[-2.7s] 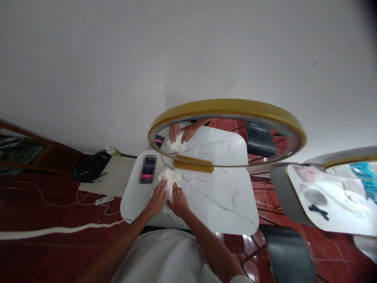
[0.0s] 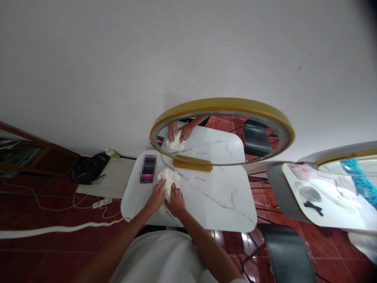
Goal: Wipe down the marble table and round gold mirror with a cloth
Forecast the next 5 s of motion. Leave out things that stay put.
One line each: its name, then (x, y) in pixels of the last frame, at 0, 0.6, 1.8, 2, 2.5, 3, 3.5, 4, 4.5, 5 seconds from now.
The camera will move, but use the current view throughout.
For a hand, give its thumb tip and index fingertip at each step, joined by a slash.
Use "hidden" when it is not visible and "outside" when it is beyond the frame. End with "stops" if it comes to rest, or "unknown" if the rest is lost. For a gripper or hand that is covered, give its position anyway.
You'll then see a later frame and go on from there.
crumpled white cloth: (168, 180) (168, 175) (181, 209) (184, 208) (187, 180) (187, 192) (191, 210) (201, 182) (206, 199) (209, 199)
left hand: (163, 191)/(166, 181) (164, 184)/(166, 174) (174, 219)/(179, 211) (176, 220)/(180, 212) (182, 188)/(184, 184) (180, 201)/(182, 196) (184, 222)/(187, 215) (195, 190)/(198, 184) (201, 209)/(203, 203) (203, 210)/(206, 203)
right hand: (167, 201)/(171, 185) (167, 192)/(171, 179) (190, 226)/(184, 207) (188, 232)/(182, 214) (192, 197)/(188, 182) (190, 210)/(187, 194) (196, 234)/(192, 214) (206, 197)/(203, 184) (210, 218)/(207, 202) (212, 217)/(209, 201)

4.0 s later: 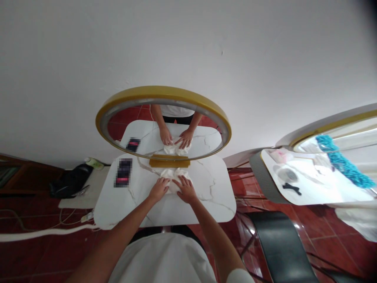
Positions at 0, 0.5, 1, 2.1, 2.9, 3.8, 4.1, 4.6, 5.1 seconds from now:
crumpled white cloth: (173, 178) (180, 194) (183, 194) (200, 206) (206, 165) (210, 199) (219, 207) (220, 182) (217, 160)
left hand: (168, 186)/(171, 181) (173, 205)/(176, 199) (177, 206)/(180, 198) (192, 219)/(196, 209) (201, 172)/(203, 165) (205, 211)/(207, 202) (212, 220)/(216, 210) (216, 192)/(218, 186) (213, 169)/(214, 163)
right hand: (178, 193)/(174, 179) (183, 213)/(180, 197) (186, 212)/(183, 196) (206, 225)/(200, 207) (210, 175)/(209, 164) (216, 214)/(212, 198) (225, 224)/(221, 207) (228, 194)/(223, 182) (222, 169)/(220, 159)

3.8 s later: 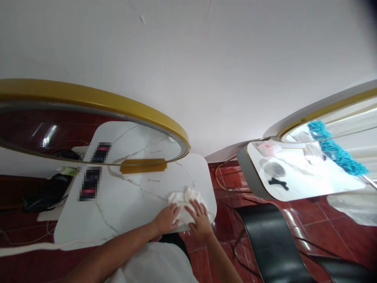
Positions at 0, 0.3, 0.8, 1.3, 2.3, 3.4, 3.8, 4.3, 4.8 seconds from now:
crumpled white cloth: (185, 207) (195, 215) (197, 185) (195, 161) (194, 209) (105, 229) (114, 204) (115, 197) (123, 222)
left hand: (178, 221)/(182, 210) (186, 231)/(191, 218) (192, 198)/(194, 190) (189, 171)/(191, 165) (187, 226)/(191, 215) (93, 249)/(105, 232) (100, 220)/(110, 208) (102, 212)/(110, 202) (107, 243)/(116, 229)
right hand: (190, 224)/(186, 206) (199, 235)/(196, 216) (205, 199)/(199, 186) (200, 171)/(197, 160) (199, 225)/(197, 209) (104, 259)/(102, 232) (119, 219)/(116, 204) (121, 212)/(118, 197) (127, 245)/(124, 224)

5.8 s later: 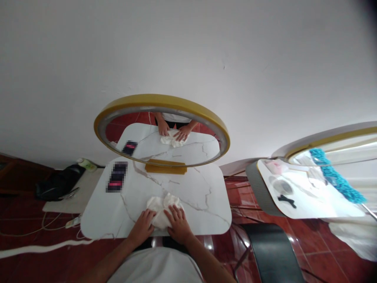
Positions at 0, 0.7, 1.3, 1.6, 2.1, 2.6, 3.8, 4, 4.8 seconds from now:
crumpled white cloth: (163, 210) (177, 186) (183, 209) (187, 216) (200, 180) (204, 171) (216, 175) (217, 172) (213, 213)
left hand: (152, 225)/(157, 216) (168, 196)/(172, 190) (173, 223)/(178, 214) (176, 231)/(182, 220) (192, 192)/(197, 183) (199, 177)/(201, 172) (210, 183)/(212, 178) (209, 181)/(212, 175) (202, 226)/(207, 218)
right hand: (167, 231)/(166, 211) (183, 198)/(181, 185) (189, 227)/(186, 209) (193, 235)/(189, 217) (207, 193)/(205, 181) (208, 180)/(209, 176) (223, 184)/(222, 173) (222, 181)/(222, 170) (220, 231)/(218, 213)

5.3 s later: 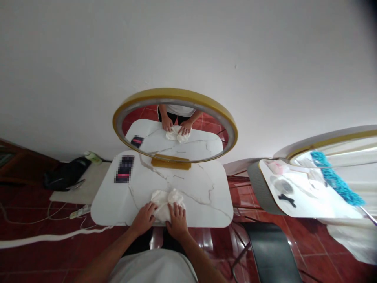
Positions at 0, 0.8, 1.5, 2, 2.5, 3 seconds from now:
crumpled white cloth: (167, 204) (152, 179) (155, 209) (165, 178) (168, 203) (175, 188)
left hand: (152, 217)/(158, 210) (140, 189)/(146, 183) (139, 225)/(148, 216) (153, 188)/(159, 183) (155, 216)/(161, 209) (164, 199)/(169, 193)
right hand: (167, 223)/(169, 205) (153, 192)/(154, 185) (157, 231)/(159, 209) (169, 190)/(169, 178) (172, 221)/(172, 202) (180, 202)/(180, 188)

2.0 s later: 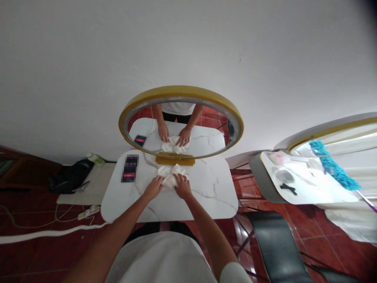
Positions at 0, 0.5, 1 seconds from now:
crumpled white cloth: (171, 175) (176, 199) (182, 184)
left hand: (160, 186)/(165, 180) (165, 212)/(170, 204) (172, 195)/(176, 189)
right hand: (175, 187)/(175, 174) (181, 215)/(180, 197) (188, 197)/(187, 183)

